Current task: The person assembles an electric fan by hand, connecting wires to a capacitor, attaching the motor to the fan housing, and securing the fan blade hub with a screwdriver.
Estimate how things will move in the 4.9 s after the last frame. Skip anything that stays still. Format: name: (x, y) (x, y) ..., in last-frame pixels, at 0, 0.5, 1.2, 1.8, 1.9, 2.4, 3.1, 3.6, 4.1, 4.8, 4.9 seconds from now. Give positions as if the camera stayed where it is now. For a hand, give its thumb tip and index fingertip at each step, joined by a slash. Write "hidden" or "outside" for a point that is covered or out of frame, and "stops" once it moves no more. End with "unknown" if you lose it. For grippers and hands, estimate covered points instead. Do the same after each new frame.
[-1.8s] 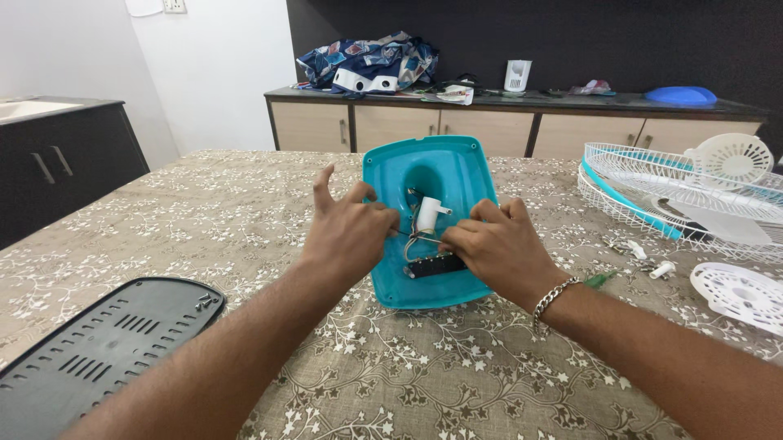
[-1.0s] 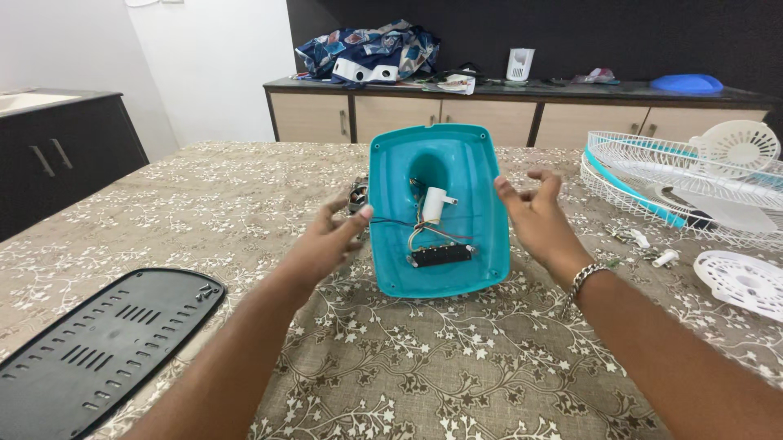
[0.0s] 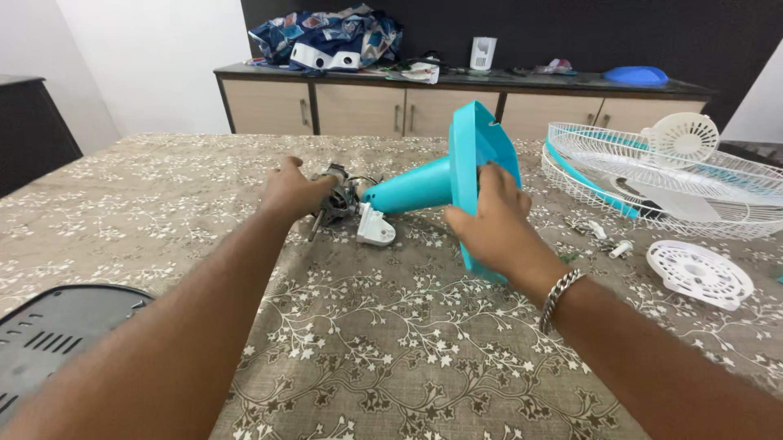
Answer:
teal fan base with stand: (455, 183) (459, 161) (437, 160) (446, 162) (446, 159) (448, 160) (448, 160) (436, 159) (429, 164) (435, 161) (438, 163)
metal fan motor with white bracket: (335, 197) (325, 198) (292, 209) (295, 217) (295, 217) (295, 217) (295, 217) (295, 217) (295, 217) (284, 216) (281, 220)
left hand: (336, 182)/(291, 163) (342, 182)/(314, 178) (309, 224)/(292, 156) (341, 212)/(318, 171) (339, 209)/(318, 172) (344, 205)/(330, 153) (316, 167)/(317, 169) (306, 155)/(314, 151) (291, 166)/(284, 139) (307, 208)/(276, 208) (305, 212)/(279, 216)
right hand: (449, 214)/(479, 169) (482, 193)/(486, 160) (474, 206)/(471, 171) (482, 211)/(483, 177) (482, 211)/(483, 179) (478, 213)/(479, 177) (488, 213)/(488, 173) (474, 219)/(476, 185) (463, 206)/(461, 171) (464, 145)/(454, 114) (469, 145)/(455, 114)

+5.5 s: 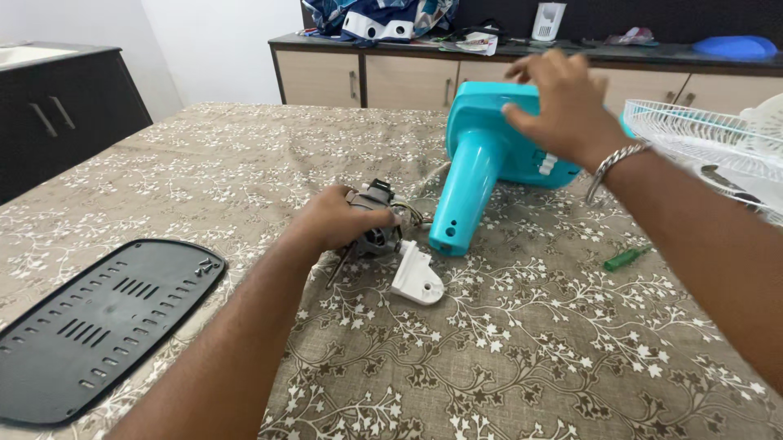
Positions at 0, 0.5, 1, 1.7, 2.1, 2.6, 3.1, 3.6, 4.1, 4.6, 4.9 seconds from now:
teal fan base with stand: (489, 149) (499, 150) (496, 146) (503, 137) (486, 138) (499, 143) (499, 143) (498, 143) (493, 145) (500, 145) (501, 139)
metal fan motor with white bracket: (372, 224) (372, 225) (378, 227) (425, 216) (427, 222) (435, 226) (448, 234) (434, 225) (425, 228) (461, 242) (480, 253)
left hand: (391, 221)/(344, 199) (383, 199)/(369, 195) (376, 229)/(358, 196) (437, 237)/(395, 193) (433, 235)/(389, 204) (417, 236)/(383, 198) (431, 257)/(408, 190) (435, 254)/(409, 191) (429, 253)/(398, 190) (455, 256)/(379, 190) (454, 243)/(397, 197)
right hand: (511, 116)/(515, 81) (451, 233)/(494, 178) (452, 247)/(452, 201) (503, 216)/(480, 201) (489, 223)/(477, 220) (535, 187)/(552, 176) (667, 192)/(659, 197) (488, 205)/(529, 201) (477, 205)/(495, 218) (477, 239)/(505, 212) (462, 255)/(492, 215)

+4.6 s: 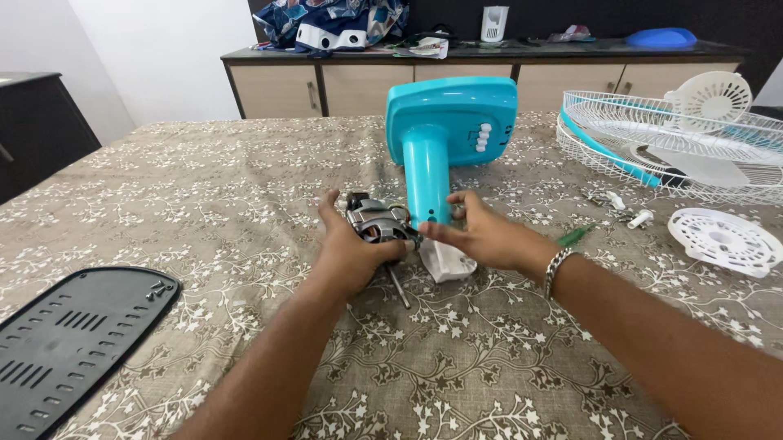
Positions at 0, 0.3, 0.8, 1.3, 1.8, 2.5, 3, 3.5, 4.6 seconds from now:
teal fan base with stand: (440, 137) (442, 131) (442, 131) (442, 128) (316, 139) (302, 147) (293, 149) stops
metal fan motor with white bracket: (378, 226) (389, 237) (385, 235) (383, 236) (387, 246) (374, 247) (376, 245) (380, 249) (417, 244)
left hand: (406, 247)/(328, 190) (399, 233)/(346, 195) (388, 117)/(355, 57) (407, 130)/(394, 88) (299, 135)/(269, 93) (287, 161)/(244, 99) (295, 188)/(254, 184) (353, 226)/(341, 226) (414, 222)/(396, 248)
right hand: (424, 228)/(453, 201) (410, 245)/(440, 205) (361, 280)/(398, 199) (366, 288)/(374, 197) (426, 279)/(367, 237) (375, 306)/(356, 228) (379, 240)/(406, 197) (383, 266)/(393, 217) (638, 221)/(622, 203)

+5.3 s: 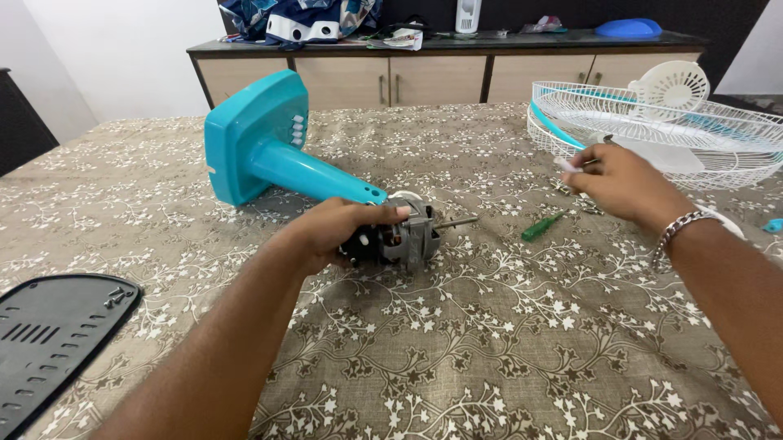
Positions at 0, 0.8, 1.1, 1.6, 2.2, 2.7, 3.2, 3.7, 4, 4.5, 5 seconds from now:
metal fan motor with white bracket: (399, 235) (385, 205) (377, 206) stops
white plastic oscillation knob: (568, 166) (403, 229) (400, 224) stops
left hand: (398, 213)/(384, 226) (368, 189)/(372, 201) (373, 235)/(347, 214) (370, 234)/(347, 209) (373, 237)/(357, 208) stops
right hand: (567, 181)/(573, 177) (417, 235)/(411, 243) (415, 231)/(410, 233) (411, 222)/(404, 215) (409, 221)/(404, 218) (406, 227)/(402, 209) (415, 207)/(412, 236) (419, 212)/(416, 236) (404, 233)/(402, 212) (399, 241)/(401, 204) (418, 219)/(414, 217)

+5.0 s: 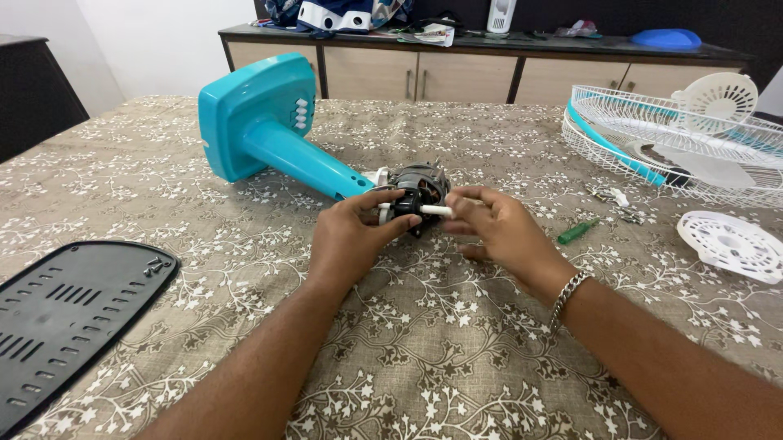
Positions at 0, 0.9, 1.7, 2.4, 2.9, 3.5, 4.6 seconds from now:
left hand: (415, 224)/(398, 194) (410, 218)/(395, 196) (406, 184)/(390, 181) (413, 200)/(399, 190) stops
right hand: (460, 209)/(454, 207) (440, 210)/(436, 215) (435, 205)/(438, 223) (449, 190)/(444, 218) (440, 212)/(439, 220) (439, 227)/(447, 216) (442, 225)/(443, 214)

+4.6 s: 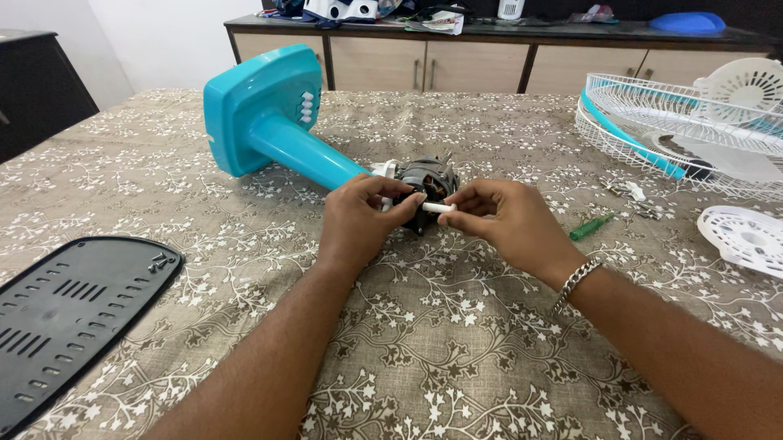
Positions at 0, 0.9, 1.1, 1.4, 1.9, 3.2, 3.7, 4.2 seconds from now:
teal fan base with stand: (272, 127) (271, 128) (272, 122) (298, 118) (410, 85) (521, 104) (516, 98) (502, 112)
metal fan motor with white bracket: (426, 187) (418, 190) (416, 188) (418, 194) (437, 202) (417, 220) (420, 218) (423, 210)
white plastic oscillation knob: (439, 208) (438, 208) (429, 207) (422, 221) (405, 225) (365, 213) (372, 191) (386, 171)
left hand: (419, 200)/(406, 189) (328, 146)/(330, 163) (343, 150)/(323, 156) (349, 145)/(337, 152) (412, 133)/(401, 125) (401, 231)/(388, 181) (391, 190)/(390, 167) (401, 171)/(393, 154)
right hand: (449, 222)/(450, 211) (443, 209)/(396, 162) (453, 221)/(390, 160) (448, 224)/(402, 170) (447, 245)/(441, 165) (502, 138)/(512, 161) (487, 101)/(496, 115) (477, 131)/(510, 121)

